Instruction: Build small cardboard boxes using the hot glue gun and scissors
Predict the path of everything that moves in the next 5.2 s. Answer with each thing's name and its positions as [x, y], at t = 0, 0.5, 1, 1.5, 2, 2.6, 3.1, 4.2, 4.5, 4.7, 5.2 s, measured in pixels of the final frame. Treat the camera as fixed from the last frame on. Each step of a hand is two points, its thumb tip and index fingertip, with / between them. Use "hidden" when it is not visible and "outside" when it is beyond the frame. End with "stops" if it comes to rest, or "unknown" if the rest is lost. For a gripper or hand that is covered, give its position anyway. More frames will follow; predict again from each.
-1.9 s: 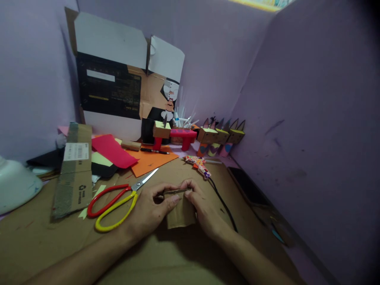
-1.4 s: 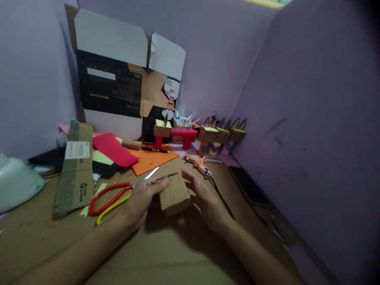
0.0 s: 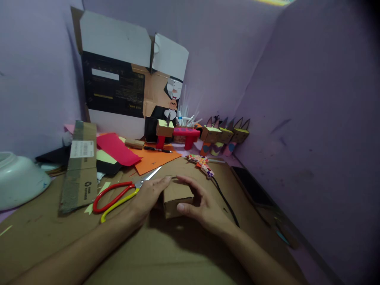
small brown cardboard box: [178, 199] [182, 190] [176, 188] [175, 188] [173, 187] [173, 185] [180, 189] [181, 184] [184, 189] [186, 192] [187, 193]
floral-patterned hot glue gun: [201, 163] [201, 163] [201, 162] [217, 158] [214, 190] [220, 187] [214, 186] [231, 181] [238, 182] [237, 183] [234, 187]
left hand: [176, 178]/[177, 184] [178, 202]/[176, 175] [174, 201]/[173, 174] [173, 201]/[171, 174] [171, 201]/[170, 174] [173, 198]/[169, 172] [179, 203]/[175, 175] [174, 179]/[179, 182] [185, 203]/[176, 176] [185, 204]/[177, 178] [187, 205]/[178, 179]
right hand: [177, 204]/[177, 176] [181, 198]/[183, 175] [199, 167]/[204, 169] [207, 176]/[208, 177] [210, 206]/[211, 205] [210, 205]/[209, 197] [200, 204]/[197, 192] [206, 195]/[208, 187] [209, 198]/[211, 192] [209, 201]/[212, 193] [208, 202]/[211, 195]

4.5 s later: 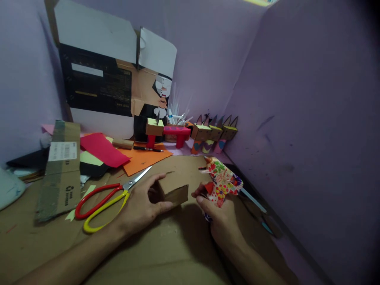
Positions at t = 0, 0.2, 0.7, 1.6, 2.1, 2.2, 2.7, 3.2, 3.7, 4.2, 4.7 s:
small brown cardboard box: [173, 188] [174, 191] [176, 192] [178, 193] [189, 206] [189, 206] [182, 202] [176, 195] [178, 195] [180, 191] [182, 192]
floral-patterned hot glue gun: [223, 179] [222, 180] [220, 184] [216, 177] [206, 178] [210, 178] [213, 183] [217, 179] [212, 180] [213, 180] [219, 184]
left hand: [173, 202]/[165, 176] [174, 204]/[167, 178] [175, 205]/[168, 178] [168, 207]/[169, 176] [166, 219]/[188, 222] [163, 218]/[190, 220] [180, 220]/[173, 178] [175, 211]/[168, 175] [176, 206]/[166, 173] [169, 211]/[171, 175] [171, 197]/[165, 174]
right hand: [197, 196]/[200, 190] [197, 199]/[200, 191] [196, 200]/[199, 193] [199, 192]/[197, 183] [199, 198]/[188, 187] [198, 204]/[190, 184] [190, 214]/[188, 177] [197, 205]/[196, 178] [193, 195]/[191, 185] [193, 196]/[190, 183] [191, 197]/[194, 180]

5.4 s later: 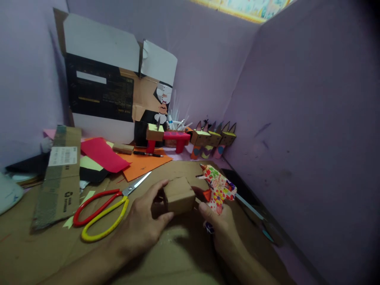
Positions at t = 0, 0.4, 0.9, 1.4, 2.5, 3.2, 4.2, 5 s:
small brown cardboard box: [179, 196] [185, 206] [182, 212] [184, 217] [180, 221] [182, 214] [176, 200] [179, 205]
floral-patterned hot glue gun: [218, 186] [213, 186] [211, 189] [209, 188] [206, 191] [212, 187] [210, 191] [200, 193]
left hand: [169, 210]/[167, 181] [167, 217]/[176, 192] [178, 209]/[176, 196] [181, 210]/[180, 198] [178, 207]/[181, 201] [185, 224]/[184, 194] [158, 208]/[168, 187] [163, 211]/[177, 193]
right hand: [199, 204]/[194, 188] [194, 207]/[190, 187] [189, 208]/[190, 192] [188, 206]/[188, 197] [185, 208]/[189, 200] [189, 204]/[192, 197] [190, 204]/[187, 202] [181, 211]/[178, 196]

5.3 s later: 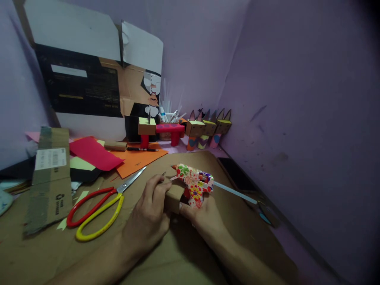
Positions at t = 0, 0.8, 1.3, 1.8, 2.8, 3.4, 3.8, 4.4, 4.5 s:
small brown cardboard box: [174, 198] [150, 190] [148, 188] [150, 188] [155, 192] [160, 199] [162, 201] [164, 215] [164, 215]
floral-patterned hot glue gun: [195, 183] [188, 164] [190, 170] stops
left hand: [158, 207]/[171, 187] [154, 200]/[144, 181] [143, 193]/[136, 175] [137, 195]/[144, 177] [157, 202]/[154, 183] [150, 203]/[154, 184] [139, 214]/[160, 190] [162, 217]/[160, 189] [162, 218]/[160, 190]
right hand: [176, 204]/[174, 186] [183, 169]/[191, 175] [167, 192]/[162, 184] [161, 206]/[160, 187] [162, 201]/[171, 200] [165, 201]/[176, 190] [170, 212]/[166, 219] [181, 259]/[176, 267] [184, 257]/[182, 262]

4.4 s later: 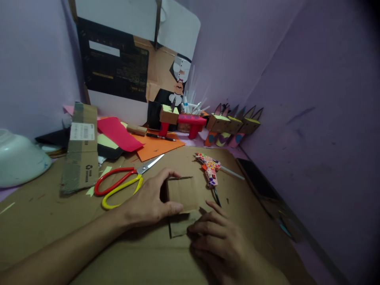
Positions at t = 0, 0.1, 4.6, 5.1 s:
small brown cardboard box: [182, 202] [182, 202] [181, 192] [180, 193]
left hand: [182, 203]/[179, 177] [181, 205]/[180, 178] [179, 193]/[184, 174] [179, 192]/[184, 173]
right hand: [196, 247]/[192, 253] [201, 245]/[199, 250] unknown

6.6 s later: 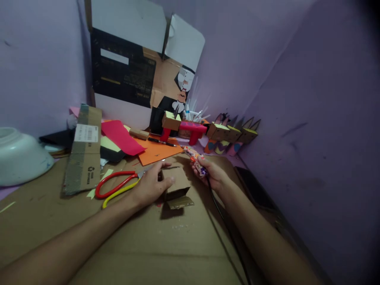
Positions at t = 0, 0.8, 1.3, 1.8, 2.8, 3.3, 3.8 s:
small brown cardboard box: [176, 186] [179, 189] [180, 189] [180, 185] [178, 184] [178, 183] [184, 192]
left hand: [174, 177]/[171, 166] [173, 177]/[171, 166] [156, 202]/[178, 184] [170, 202]/[178, 184] [173, 196]/[177, 186] [182, 194]/[177, 162] [177, 201]/[181, 168]
right hand: [194, 157]/[191, 158] [187, 206]/[183, 172] [185, 210]/[184, 183] [183, 203]/[185, 188] [183, 194]/[184, 188] [183, 194]/[184, 188] [183, 215]/[191, 171]

